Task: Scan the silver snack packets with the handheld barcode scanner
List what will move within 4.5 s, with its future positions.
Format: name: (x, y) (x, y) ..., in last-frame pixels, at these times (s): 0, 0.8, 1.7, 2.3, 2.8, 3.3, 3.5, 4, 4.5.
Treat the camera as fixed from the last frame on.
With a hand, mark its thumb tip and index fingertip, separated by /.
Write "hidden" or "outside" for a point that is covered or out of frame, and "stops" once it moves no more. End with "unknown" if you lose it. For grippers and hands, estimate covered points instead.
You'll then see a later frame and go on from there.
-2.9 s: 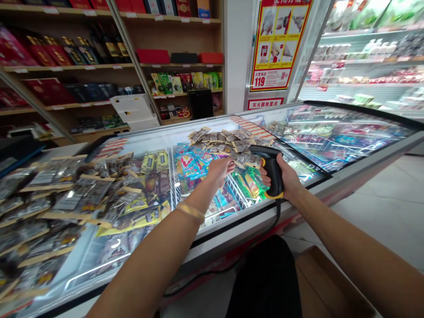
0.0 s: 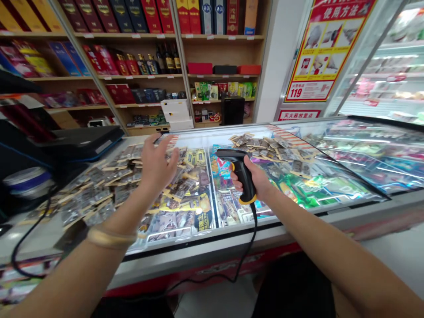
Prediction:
black and yellow barcode scanner: (240, 170) (343, 177) (270, 174) (248, 179) (251, 179) (220, 172) (206, 175) (211, 174) (217, 173)
silver snack packet: hidden (297, 163) (217, 160) (213, 158) (215, 160) (145, 143) (151, 154) (152, 154) hidden
left hand: (176, 149)/(174, 137) (302, 168)/(286, 166) (213, 165)/(214, 163) (209, 165)/(208, 161) (209, 166)/(207, 155) (139, 145)/(138, 138) (147, 154)/(144, 149) (148, 153)/(140, 144) (153, 151)/(145, 141)
right hand: (242, 153)/(232, 169) (357, 161)/(336, 173) (271, 158)/(261, 172) (247, 162)/(240, 180) (252, 165)/(242, 179) (218, 154)/(209, 171) (205, 156)/(195, 172) (212, 156)/(202, 172) (218, 155)/(208, 170)

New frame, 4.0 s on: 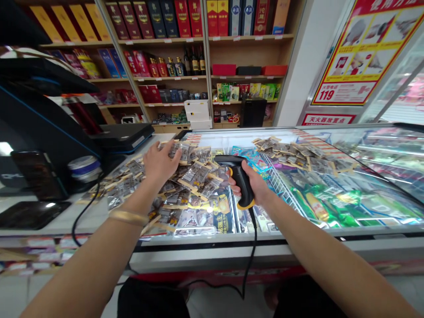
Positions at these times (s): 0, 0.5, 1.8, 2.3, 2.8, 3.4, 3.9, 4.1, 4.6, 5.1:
black and yellow barcode scanner: (238, 176) (245, 176) (366, 161) (343, 145) (320, 144) (314, 165) (326, 160) (324, 161) (330, 159) (317, 201)
pile of silver snack packets: (302, 155) (302, 155) (302, 155) (299, 154) (292, 155) (292, 179) (287, 180) (283, 179) (286, 179) (297, 178)
left hand: (179, 150)/(172, 141) (184, 149)/(177, 138) (264, 135)/(256, 131) (277, 137)/(266, 136) (277, 140)/(268, 143) (276, 163)/(269, 158) (265, 142)/(258, 136) (266, 150)/(261, 143) (260, 160)/(262, 152) (247, 196)/(243, 176)
right hand: (241, 158)/(229, 173) (248, 157)/(236, 172) (380, 147)/(352, 155) (342, 134)/(329, 142) (321, 137)/(315, 142) (306, 155)/(304, 163) (322, 150)/(309, 155) (322, 150)/(309, 157) (328, 149)/(318, 158) (314, 187)/(300, 192)

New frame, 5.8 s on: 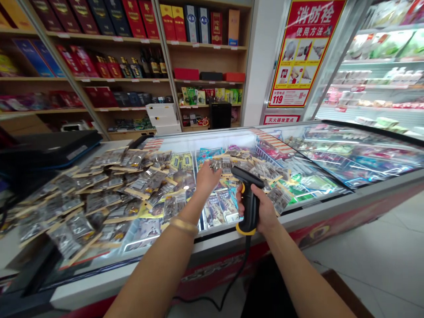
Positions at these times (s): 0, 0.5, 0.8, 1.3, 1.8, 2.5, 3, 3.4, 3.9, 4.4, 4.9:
black and yellow barcode scanner: (250, 197) (243, 204) (244, 205) (246, 206) (221, 213) (196, 226) (228, 218) (277, 206) (274, 206) (251, 214) (232, 220)
silver snack packet: (219, 165) (206, 164) (211, 167) (211, 169) (165, 194) (173, 208) hidden hidden hidden hidden hidden
silver snack packet: hidden hidden hidden hidden hidden hidden hidden (235, 191) (229, 193) (204, 199) (197, 198)
left hand: (220, 170)/(212, 164) (201, 171)/(201, 169) (206, 174)/(208, 171) (206, 174)/(208, 170) (153, 199)/(157, 184) (164, 220)/(163, 204) (177, 212)/(177, 199) (242, 194)/(235, 184) (224, 190)/(230, 186) (197, 209)/(195, 199) (189, 211)/(190, 202)
right hand: (252, 185)/(241, 192) (247, 191)/(234, 201) (246, 191)/(235, 201) (244, 190)/(234, 201) (222, 196)/(214, 208) (190, 207)/(189, 223) (230, 202)/(219, 212) (285, 194)/(268, 201) (282, 195)/(265, 200) (257, 200)/(241, 207) (236, 205)/(223, 216)

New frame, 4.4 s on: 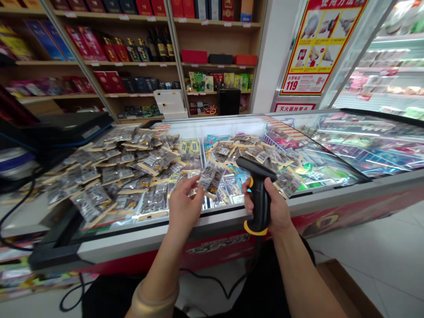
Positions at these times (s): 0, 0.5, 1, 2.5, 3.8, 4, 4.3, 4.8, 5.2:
black and yellow barcode scanner: (258, 192) (239, 196) (217, 200) (312, 204) (332, 204) (322, 197) (244, 190) (224, 202) (219, 198)
silver snack packet: (211, 178) (204, 176) (167, 177) hidden hidden hidden hidden hidden hidden
silver snack packet: (288, 183) (288, 183) (288, 183) (288, 183) (286, 175) (240, 170) (183, 167) (183, 168) (166, 172)
left hand: (204, 187)/(202, 178) (197, 188)/(197, 180) (157, 194)/(153, 180) (235, 184)/(232, 167) (277, 181)/(274, 179) (235, 177)/(227, 175) (179, 178)/(170, 173) (175, 181)/(172, 174) (164, 182)/(156, 178)
right hand: (266, 178)/(249, 186) (244, 181)/(230, 193) (219, 184)/(208, 195) (330, 198)/(300, 196) (351, 198)/(320, 196) (340, 192)/(309, 190) (250, 178)/(233, 187) (221, 189)/(216, 207) (216, 184)/(210, 200)

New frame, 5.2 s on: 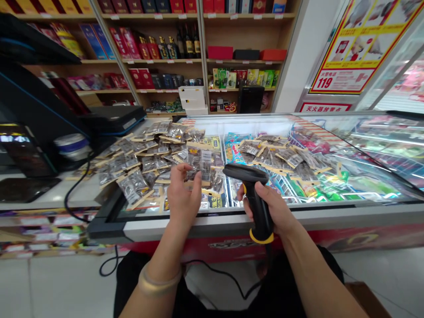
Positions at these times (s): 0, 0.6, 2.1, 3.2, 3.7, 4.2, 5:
black and yellow barcode scanner: (255, 197) (234, 195) (291, 175) (273, 186) (272, 189) (274, 189) (252, 188)
silver snack packet: (200, 164) (195, 177) hidden hidden hidden hidden hidden
silver snack packet: hidden hidden (256, 152) (227, 166) (229, 171) (230, 170) (168, 166)
left hand: (198, 174)/(191, 170) (188, 181)/(191, 167) (246, 155)/(252, 146) (230, 176)/(216, 153) (229, 179)/(226, 169) (230, 179)/(227, 170) (175, 174)/(168, 161)
right hand: (254, 181)/(243, 197) (232, 177)/(225, 194) (298, 161)/(282, 172) (279, 171)/(261, 186) (278, 175)/(260, 188) (280, 175)/(262, 186) (257, 172)/(242, 185)

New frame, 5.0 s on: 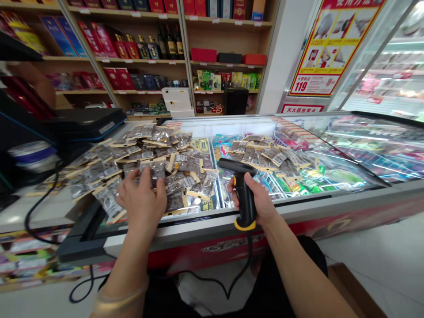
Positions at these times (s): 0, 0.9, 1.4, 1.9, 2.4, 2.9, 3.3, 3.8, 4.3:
black and yellow barcode scanner: (242, 189) (318, 178) (316, 180) (278, 185) (259, 192) (259, 193) (239, 183) (208, 173) (272, 167)
silver snack packet: hidden (264, 146) (269, 155) (223, 152) (209, 162) (211, 162) (172, 152) (167, 158) hidden
left hand: (162, 180)/(153, 167) (267, 148)/(260, 144) (270, 154)/(264, 154) (221, 166)/(216, 162) (212, 171)/(206, 169) (211, 172)/(207, 169) (160, 154)/(161, 145) (155, 156)/(153, 150) (221, 150)/(220, 146)
right hand: (245, 173)/(232, 187) (331, 166)/(306, 176) (328, 167)/(304, 176) (285, 171)/(267, 186) (259, 180)/(248, 192) (259, 178)/(248, 192) (234, 162)/(228, 179) (200, 156)/(199, 174) (273, 153)/(261, 167)

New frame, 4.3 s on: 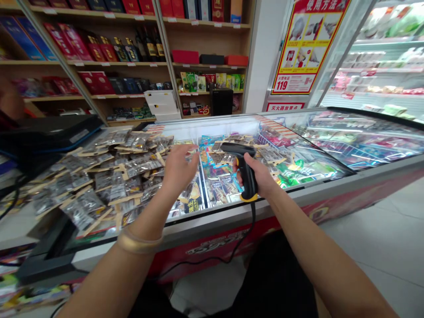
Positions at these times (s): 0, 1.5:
black and yellow barcode scanner: (244, 166) (277, 169)
left hand: (197, 153)/(198, 149) (232, 160)/(229, 163)
right hand: (243, 153)/(236, 166) (281, 154)/(269, 167)

